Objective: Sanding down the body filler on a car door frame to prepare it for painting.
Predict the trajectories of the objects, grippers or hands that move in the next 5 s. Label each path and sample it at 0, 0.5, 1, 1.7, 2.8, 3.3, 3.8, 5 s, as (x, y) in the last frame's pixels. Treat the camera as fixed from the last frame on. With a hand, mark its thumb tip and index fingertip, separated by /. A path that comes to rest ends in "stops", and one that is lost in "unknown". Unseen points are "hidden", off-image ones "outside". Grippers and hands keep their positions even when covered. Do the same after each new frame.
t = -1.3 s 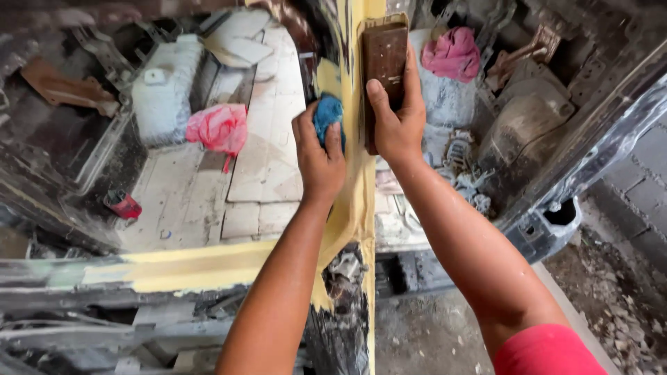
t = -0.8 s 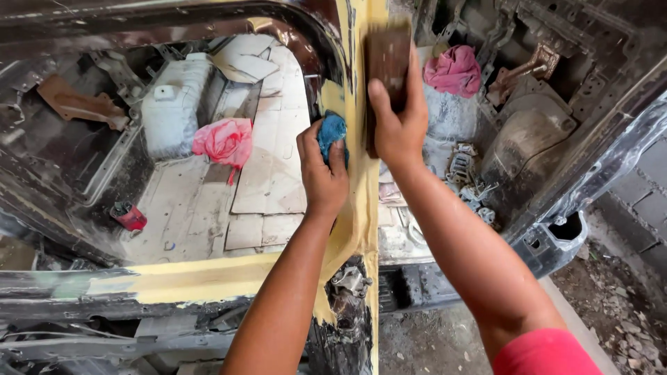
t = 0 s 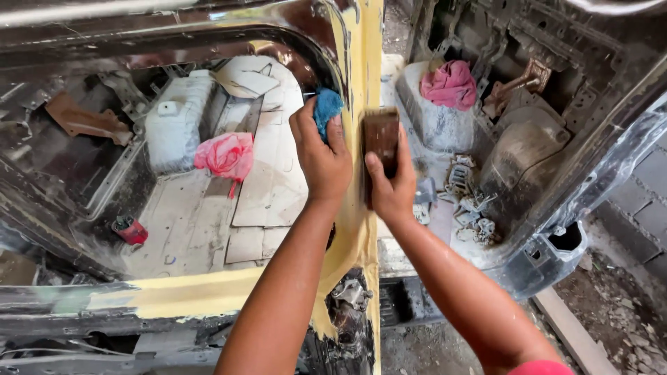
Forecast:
brown sanding block: (380, 152) (379, 165) (380, 171) (389, 169) (379, 205) (380, 209) (378, 208) (384, 182)
right hand: (371, 151)/(398, 117) (372, 165)/(395, 132) (372, 173)/(394, 141) (380, 173)/(404, 141) (371, 206)/(393, 177) (373, 206)/(395, 177) (371, 206)/(395, 178) (375, 184)/(397, 152)

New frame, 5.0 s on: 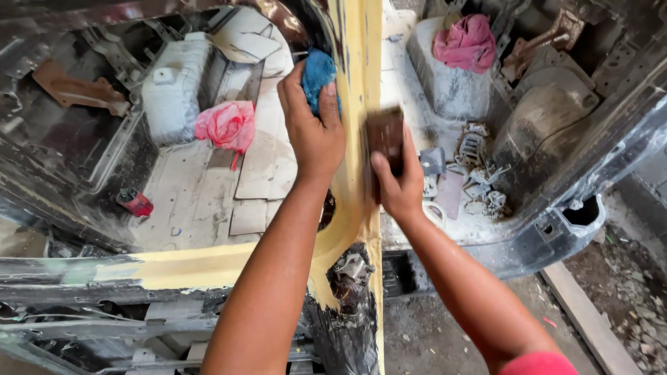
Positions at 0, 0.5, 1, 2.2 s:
brown sanding block: (385, 150) (381, 167) (382, 166) (378, 61)
right hand: (375, 152)/(400, 116) (375, 169)/(398, 136) (373, 164)/(398, 131) (369, 84)/(402, 38)

